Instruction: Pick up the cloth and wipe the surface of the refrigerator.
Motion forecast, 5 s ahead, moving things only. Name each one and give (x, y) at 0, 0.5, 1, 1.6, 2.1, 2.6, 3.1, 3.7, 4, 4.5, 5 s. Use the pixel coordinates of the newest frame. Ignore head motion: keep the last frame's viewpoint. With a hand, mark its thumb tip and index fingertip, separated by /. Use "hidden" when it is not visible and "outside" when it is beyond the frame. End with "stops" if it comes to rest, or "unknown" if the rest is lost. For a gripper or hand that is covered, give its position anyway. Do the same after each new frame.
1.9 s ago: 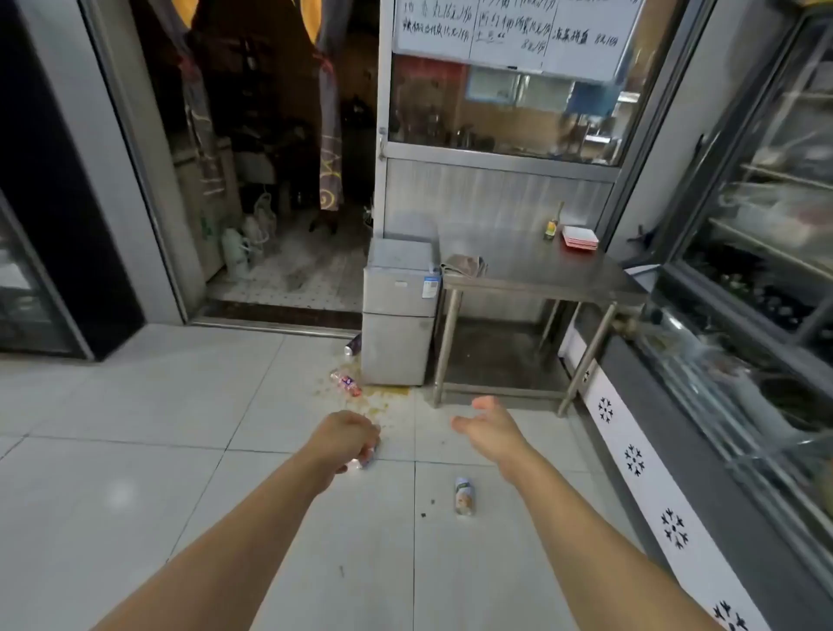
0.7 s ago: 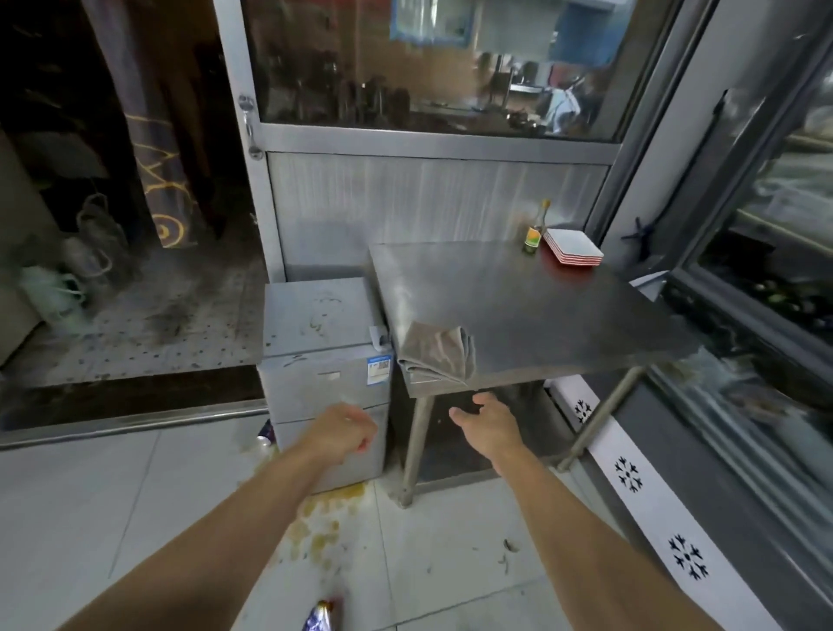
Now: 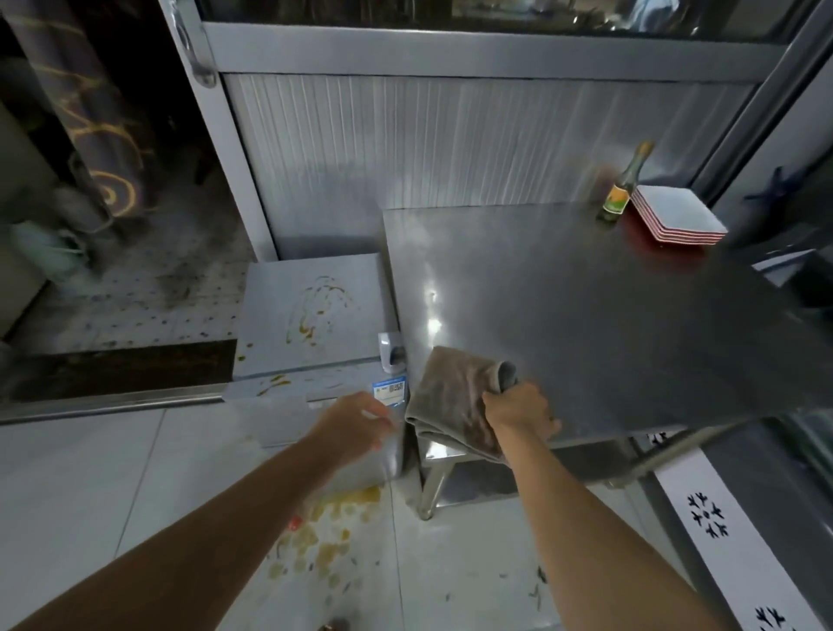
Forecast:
gray-brown cloth: (458, 401) (387, 346) (190, 365) (188, 329) (263, 248) (263, 282) (256, 273) (262, 272) (273, 269) (322, 262) (380, 252)
left hand: (388, 428)/(390, 422) (306, 360)/(314, 371) (131, 349)/(137, 340) (136, 305)/(147, 282) (205, 282)/(211, 266) (228, 279)/(236, 263) (229, 282)/(236, 263) (250, 280)/(246, 264) (262, 279)/(261, 263) (257, 285)/(262, 265) (300, 284)/(299, 258)
right hand: (487, 388)/(515, 395) (388, 323)/(384, 311) (190, 355)/(183, 317) (185, 320)/(181, 295) (260, 255)/(268, 236) (249, 290)/(257, 269) (243, 283)/(243, 274) (249, 277)/(257, 264) (261, 277)/(266, 258) (311, 272)/(315, 250) (364, 261)/(377, 246)

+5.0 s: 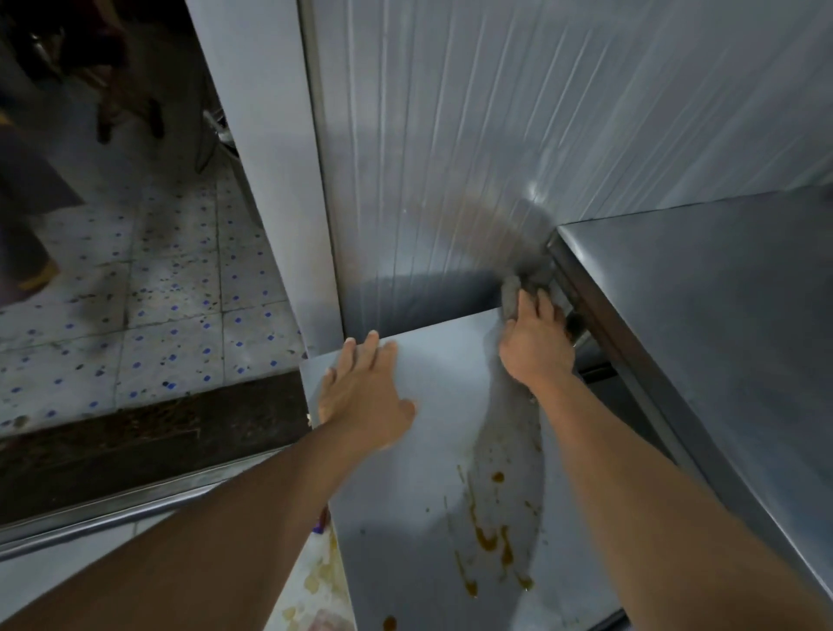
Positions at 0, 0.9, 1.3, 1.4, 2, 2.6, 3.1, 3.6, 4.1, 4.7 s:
gray-brown cloth: (526, 297) (548, 419) (503, 368) (469, 434) (423, 475) (371, 424) (344, 458) (372, 591) (554, 463) (567, 508)
left hand: (411, 394)/(390, 332) (401, 424)/(397, 366) (400, 456)/(402, 391) (400, 458)/(402, 392) (325, 456)/(360, 388) (299, 455)/(345, 380) (286, 468)/(320, 368) (309, 522)/(355, 428) (382, 534)/(394, 459) (392, 538)/(403, 461)
right hand: (509, 322)/(523, 289) (536, 458)/(545, 405) (494, 399)/(497, 353) (473, 481)/(462, 429) (435, 533)/(420, 480) (372, 465)/(370, 414) (327, 518)/(330, 449) outside/(356, 611) (538, 492)/(561, 439) (546, 565)/(565, 488)

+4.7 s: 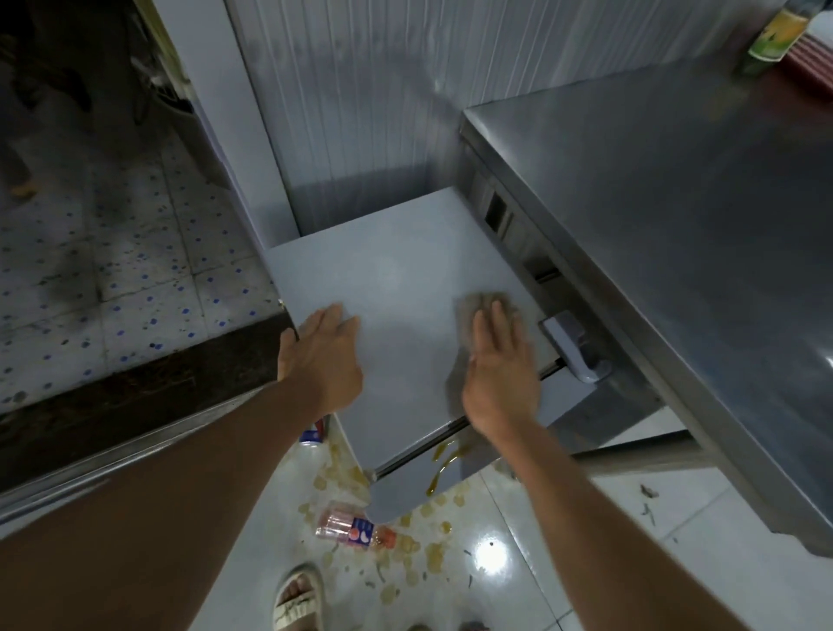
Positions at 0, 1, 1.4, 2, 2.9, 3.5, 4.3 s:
gray-brown cloth: (484, 320) (546, 298) (549, 294) (566, 329) (483, 365) (447, 396) (471, 394)
left hand: (356, 359)/(358, 308) (417, 355)/(432, 306) (417, 354)/(432, 305) (412, 370)/(447, 323) (384, 377)/(400, 331) (384, 379)/(402, 335) (354, 385)/(389, 345)
right hand: (473, 362)/(482, 307) (524, 321)/(548, 293) (525, 320)/(549, 289) (547, 382)/(576, 320) (499, 408)/(487, 356) (452, 439)/(453, 397) (462, 428)/(476, 387)

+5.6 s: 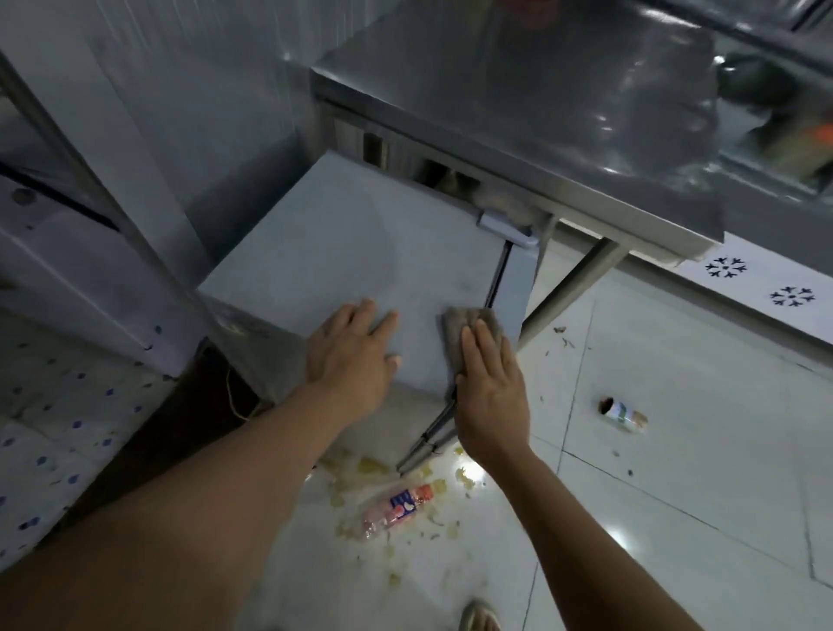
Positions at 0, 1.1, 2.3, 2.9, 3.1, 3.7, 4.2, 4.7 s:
gray-brown cloth: (469, 336) (443, 360) (344, 340) (212, 294) (248, 339) (268, 341) (315, 348) (355, 359)
left hand: (397, 346)/(393, 302) (297, 366)/(340, 311) (235, 328)/(240, 295) (208, 321)/(181, 278) (205, 336)/(183, 298) (226, 344)/(205, 309) (273, 350)/(260, 319) (310, 352)/(317, 332)
right hand: (461, 370)/(470, 322) (420, 400)/(445, 351) (350, 363)/(332, 339) (218, 316)/(186, 283) (248, 361)/(226, 336) (276, 367)/(257, 337) (321, 371)/(309, 346) (355, 377)/(352, 360)

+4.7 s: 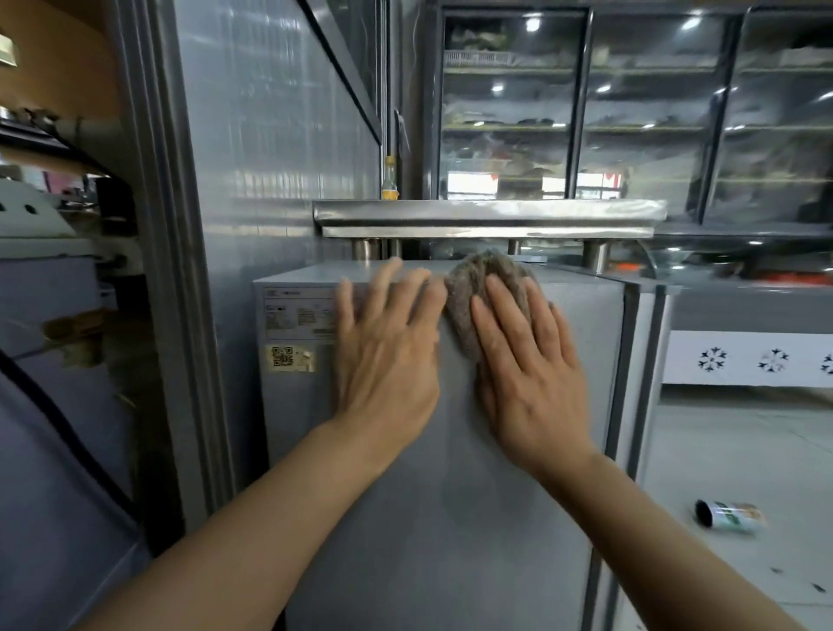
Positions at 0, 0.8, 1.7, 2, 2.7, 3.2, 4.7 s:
gray-brown cloth: (488, 297) (597, 372) (640, 352) (600, 504) (531, 428) (448, 500) (283, 496)
left hand: (421, 331)/(430, 280) (510, 333)/(520, 274) (507, 394)/(526, 321) (471, 493)/(524, 426) (437, 520)/(458, 442) (370, 529)/(362, 442) (269, 610)/(264, 541)
right hand: (489, 352)/(488, 288) (575, 422)/(600, 366) (614, 387)/(647, 345) (578, 548)/(597, 498) (532, 479)/(528, 423) (481, 538)/(445, 493) (300, 539)/(266, 503)

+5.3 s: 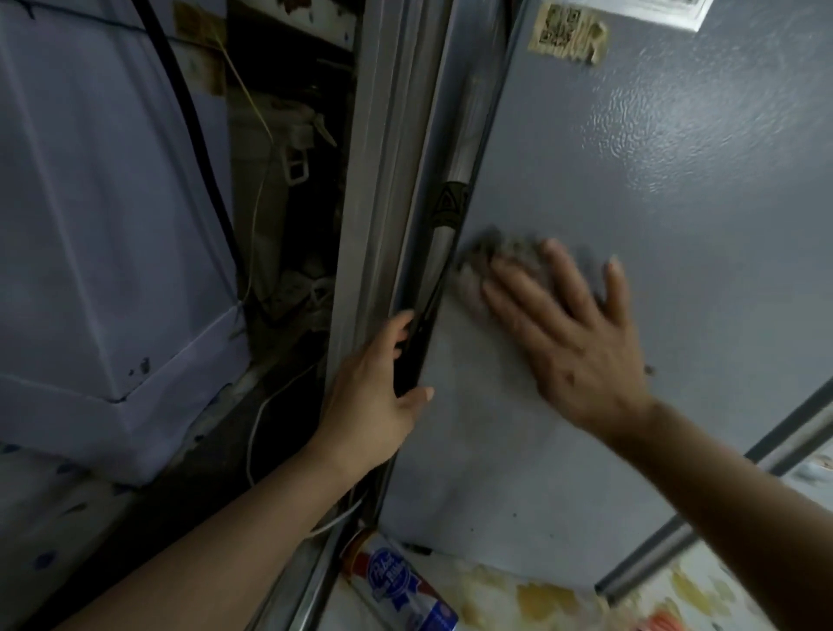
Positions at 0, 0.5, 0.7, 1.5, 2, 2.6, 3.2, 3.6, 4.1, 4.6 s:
gray-brown cloth: (502, 273) (504, 407) (601, 277) (640, 412) outside (732, 411) (632, 434) (531, 493) (484, 459) (446, 454)
left hand: (435, 385)/(411, 304) (463, 368)/(434, 318) (461, 368)/(436, 318) (487, 368)/(433, 316) (480, 368)/(427, 322) (468, 411)/(418, 358) (469, 410)/(421, 360) (469, 410)/(422, 362) (430, 411)/(415, 386) (386, 438)/(404, 386)
right hand: (538, 319)/(498, 266) (542, 440)/(505, 402) (621, 332)/(615, 272) (644, 441)/(624, 408) outside (733, 447)/(733, 417) (649, 472)/(625, 437) (537, 516)/(504, 489) (490, 484)/(460, 458) (453, 481)/(423, 450)

